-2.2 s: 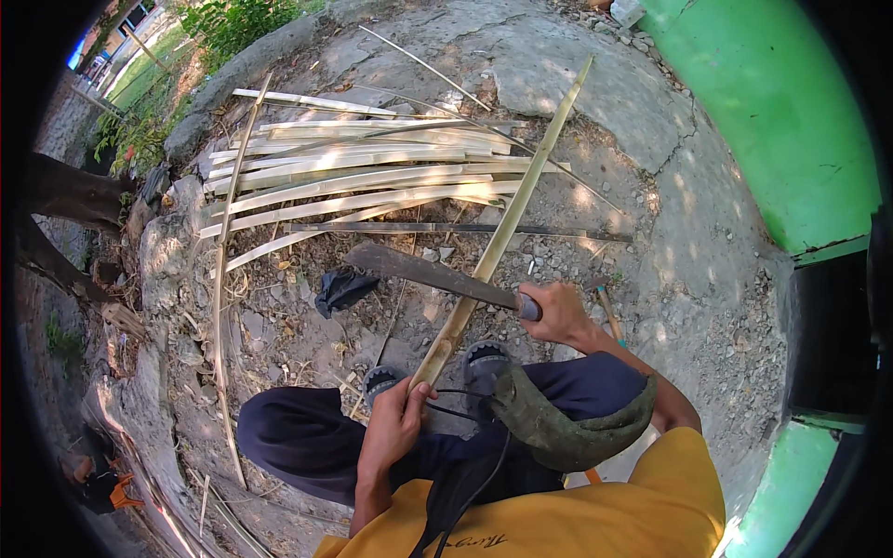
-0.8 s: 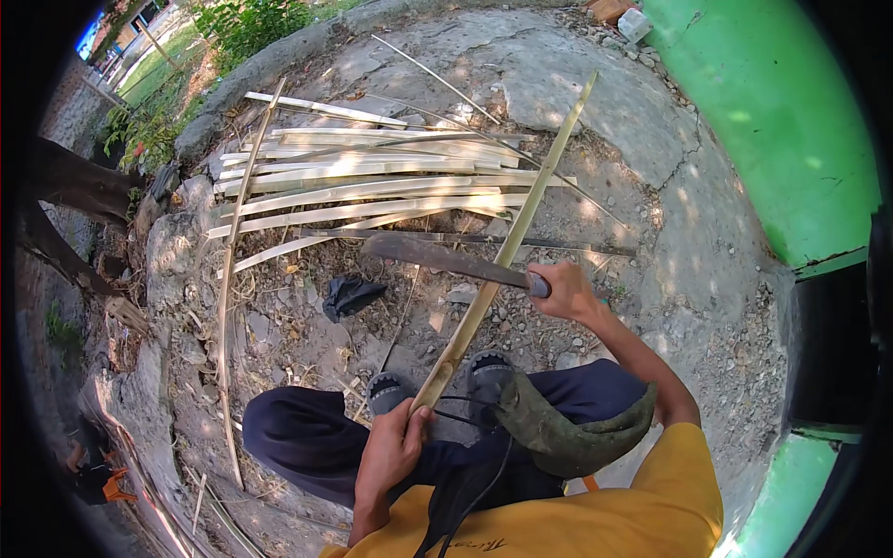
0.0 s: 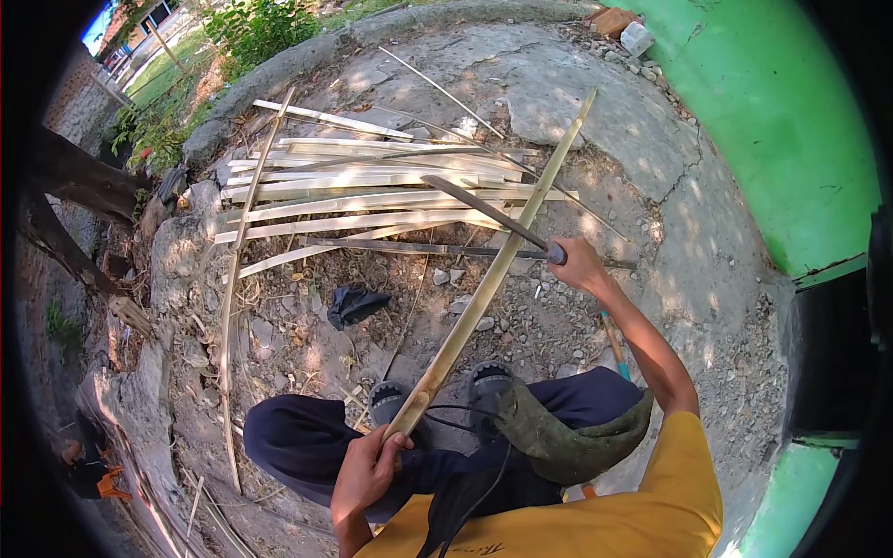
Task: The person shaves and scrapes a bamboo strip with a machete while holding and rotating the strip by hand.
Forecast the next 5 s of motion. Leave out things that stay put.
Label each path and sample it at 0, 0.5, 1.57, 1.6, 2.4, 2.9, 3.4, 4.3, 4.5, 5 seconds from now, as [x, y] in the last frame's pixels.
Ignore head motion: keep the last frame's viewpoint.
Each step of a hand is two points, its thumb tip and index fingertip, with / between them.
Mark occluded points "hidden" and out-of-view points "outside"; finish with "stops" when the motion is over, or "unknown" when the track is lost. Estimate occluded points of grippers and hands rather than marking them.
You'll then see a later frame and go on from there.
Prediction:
long split bamboo strip: [494, 276] [495, 276] [492, 280] [489, 280] [498, 283] [488, 282] [480, 281] stops
machete with grey handle: [494, 213] [496, 209] [468, 255] [459, 273] [484, 232] [487, 214] [502, 193] [484, 216] [500, 190] [452, 278]
left hand: [401, 430]/[408, 444] [398, 432]/[405, 444] [400, 436]/[404, 442] [399, 436]/[404, 441] [407, 439]/[409, 442] [397, 442]/[401, 450] [385, 447]/[388, 454] [362, 448]/[369, 448] [359, 445]/[362, 442] [379, 437]/[371, 448]
right hand: [553, 258]/[557, 253] [555, 253]/[558, 245] [542, 290]/[544, 281] [539, 297]/[540, 287] [543, 277]/[545, 269] [544, 261]/[547, 253] [549, 244]/[555, 238] [531, 273]/[537, 263] [533, 273]/[541, 264] [524, 313]/[526, 304]

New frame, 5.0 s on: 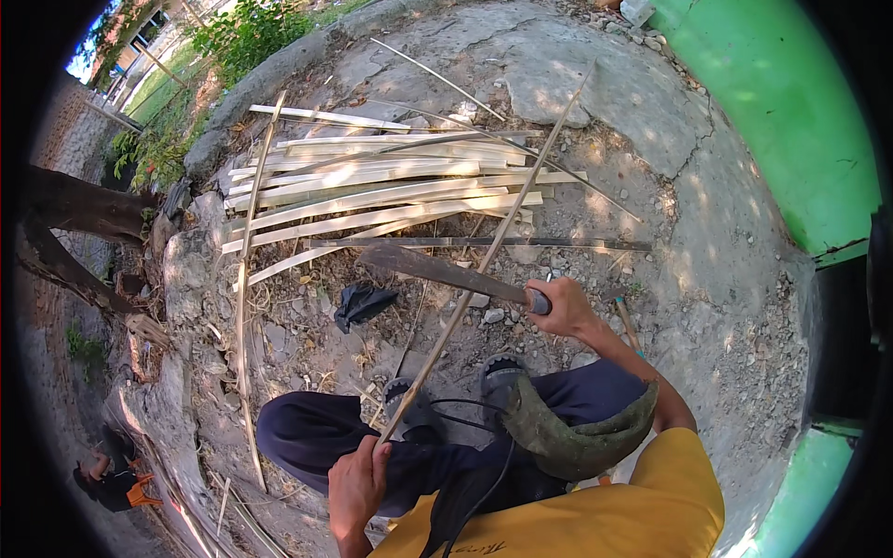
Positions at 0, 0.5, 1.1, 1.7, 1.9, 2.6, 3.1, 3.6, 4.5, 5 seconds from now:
machete with grey handle: [453, 275] [432, 311] [482, 216] [476, 205] [466, 226] [482, 200] [494, 192] [509, 168] [465, 207] [474, 198]
left hand: [384, 441]/[378, 451] [389, 434]/[382, 448] [394, 435]/[387, 448] [387, 438]/[380, 446] [385, 442]/[380, 452] [386, 436]/[384, 453] [393, 435]/[388, 449] [397, 438]/[394, 454] [386, 447]/[382, 463] [378, 451]/[386, 478]
right hand: [529, 307]/[531, 297] [524, 316]/[524, 306] [538, 268]/[542, 260] [542, 251]/[546, 243] [535, 260]/[538, 251] [537, 253]/[545, 248] [549, 246]/[552, 238] [556, 222]/[560, 218] [538, 232]/[541, 227] [534, 237]/[536, 230]

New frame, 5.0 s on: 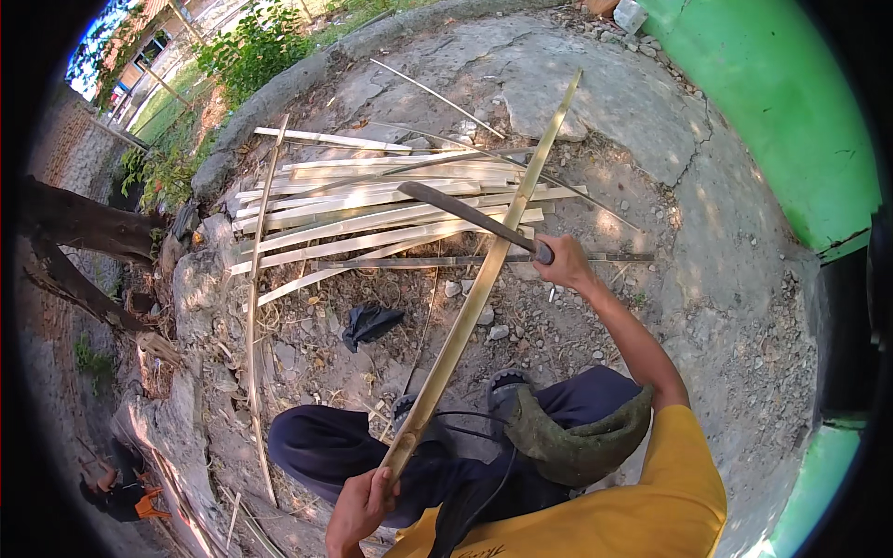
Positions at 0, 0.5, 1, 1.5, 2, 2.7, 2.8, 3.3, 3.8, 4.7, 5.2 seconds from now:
long split bamboo strip: [480, 290] [475, 287] [464, 278] [390, 223] [373, 247] [274, 300] [307, 335] [404, 342] [414, 331] [394, 324] [382, 322]
machete with grey handle: [476, 218] [448, 256] [492, 175] [500, 124] [534, 154] [581, 175] [584, 176] [422, 263] [439, 235] [431, 215] [415, 217]
left hand: [385, 465]/[394, 491] [384, 460]/[395, 486] [355, 463]/[365, 434] [244, 442]/[177, 360] [223, 455]/[207, 332] [218, 498]/[143, 369] [253, 486]/[209, 385] [366, 413]/[356, 427] [382, 415]/[368, 429] [358, 379]/[349, 401] [336, 392]/[328, 412]
right hand: [536, 255]/[538, 248] [524, 271]/[528, 262] [534, 224]/[538, 216] [519, 204]/[523, 207] [547, 239]/[550, 244] [580, 263]/[582, 268] [585, 269]/[587, 273] [514, 319]/[517, 301] [515, 292]/[521, 281] [504, 274]/[509, 262] [492, 272]/[495, 261]

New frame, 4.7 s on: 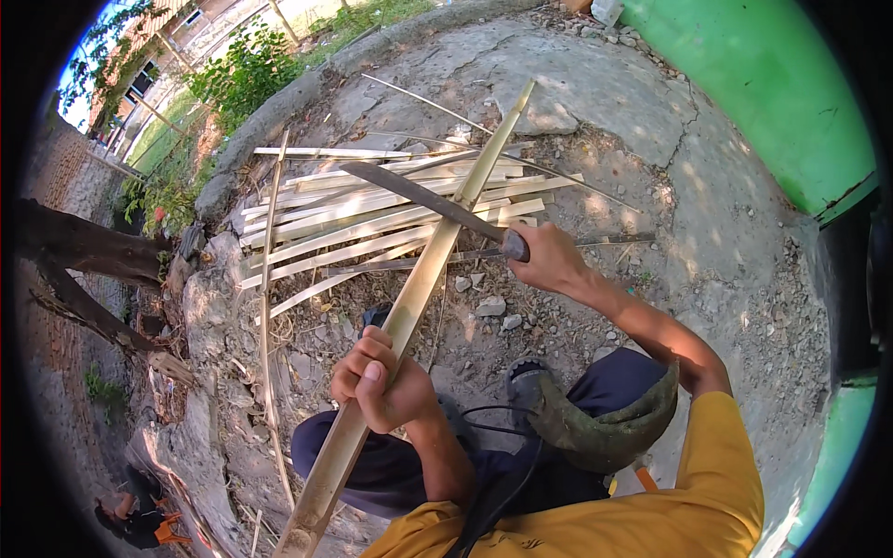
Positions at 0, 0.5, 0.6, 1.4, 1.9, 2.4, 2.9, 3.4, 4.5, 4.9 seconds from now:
long split bamboo strip: [412, 300] [399, 298] [399, 304] [402, 310] [393, 314] [381, 321] [396, 314] [395, 318] [390, 315] [384, 324]
machete with grey handle: [437, 204] [422, 207] [385, 227] [469, 180] [436, 203] [379, 263] [406, 228] [423, 208] [434, 196] [440, 185]
left hand: [379, 356]/[371, 382] [358, 371]/[350, 395] [355, 375]/[348, 399] [349, 398]/[341, 422] [342, 422]/[335, 442] [314, 399]/[318, 422] [331, 402]/[334, 425] [328, 403]/[329, 427] [329, 404]/[329, 430] [303, 435]/[309, 460]
right hand: [512, 254]/[515, 243] [500, 253]/[502, 242] [480, 269]/[483, 256] [524, 239]/[525, 227] [511, 258]/[510, 245] [486, 288]/[492, 274] [493, 275]/[494, 261] [494, 263]/[496, 254] [499, 252]/[507, 241] [499, 241]/[500, 235]

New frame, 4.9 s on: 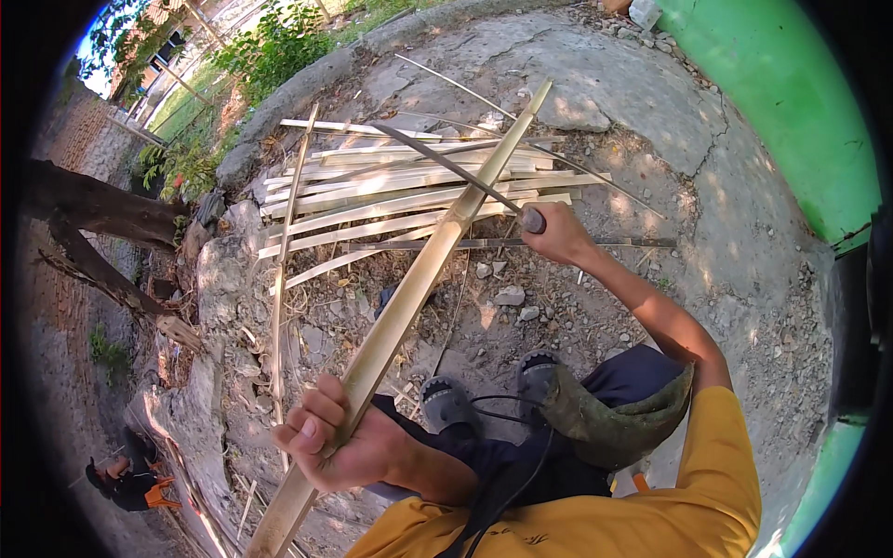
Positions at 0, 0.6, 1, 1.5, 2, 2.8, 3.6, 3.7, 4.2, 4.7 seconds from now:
long split bamboo strip: [403, 307] [387, 308] [399, 311] [400, 307] [396, 308] [368, 319] [350, 341] [356, 351] [363, 365] [369, 362]
machete with grey handle: [462, 173] [394, 241] [420, 198] [475, 162] [469, 164] [379, 231] [441, 196] [444, 202] [450, 203] [457, 203]
left hand: [314, 414]/[316, 441] [295, 418]/[302, 446] [324, 396]/[325, 423] [311, 414]/[315, 440] [316, 420]/[316, 445] [266, 458]/[276, 483] [238, 492]/[249, 481] [254, 486]/[259, 475] [352, 464]/[303, 442] [392, 440]/[330, 390]
right hand: [518, 233]/[519, 227] [489, 263]/[490, 252] [499, 253]/[496, 240] [514, 236]/[522, 230] [523, 221]/[525, 215] [487, 250]/[490, 240] [505, 242]/[507, 233] [507, 246]/[507, 234] [511, 249]/[515, 238] [515, 250]/[520, 239]

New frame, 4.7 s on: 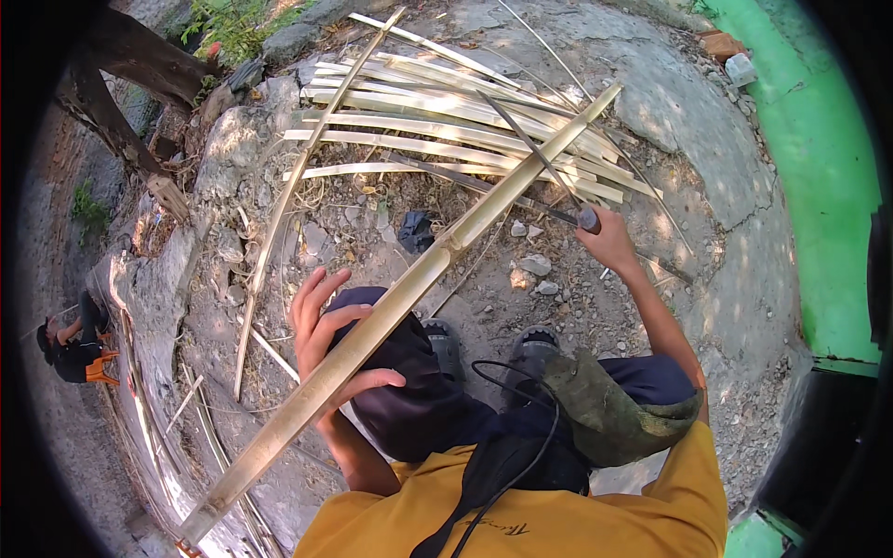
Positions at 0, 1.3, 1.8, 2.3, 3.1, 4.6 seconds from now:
long split bamboo strip: [414, 282] [424, 279] [444, 276] [460, 266] [452, 273] [414, 287]
machete with grey handle: [540, 156] [430, 252] [425, 252] [439, 229] [465, 208] [405, 252]
left hand: [408, 377]/[357, 301] [354, 314]/[383, 335] [365, 316]/[390, 350] [370, 318]/[395, 347] [347, 335]/[371, 366] [326, 372]/[344, 385]
right hand: [577, 225]/[584, 217] [544, 296]/[541, 272] [541, 298]/[541, 280] [537, 294]/[535, 275] [544, 287]/[544, 272] [512, 332]/[509, 311]

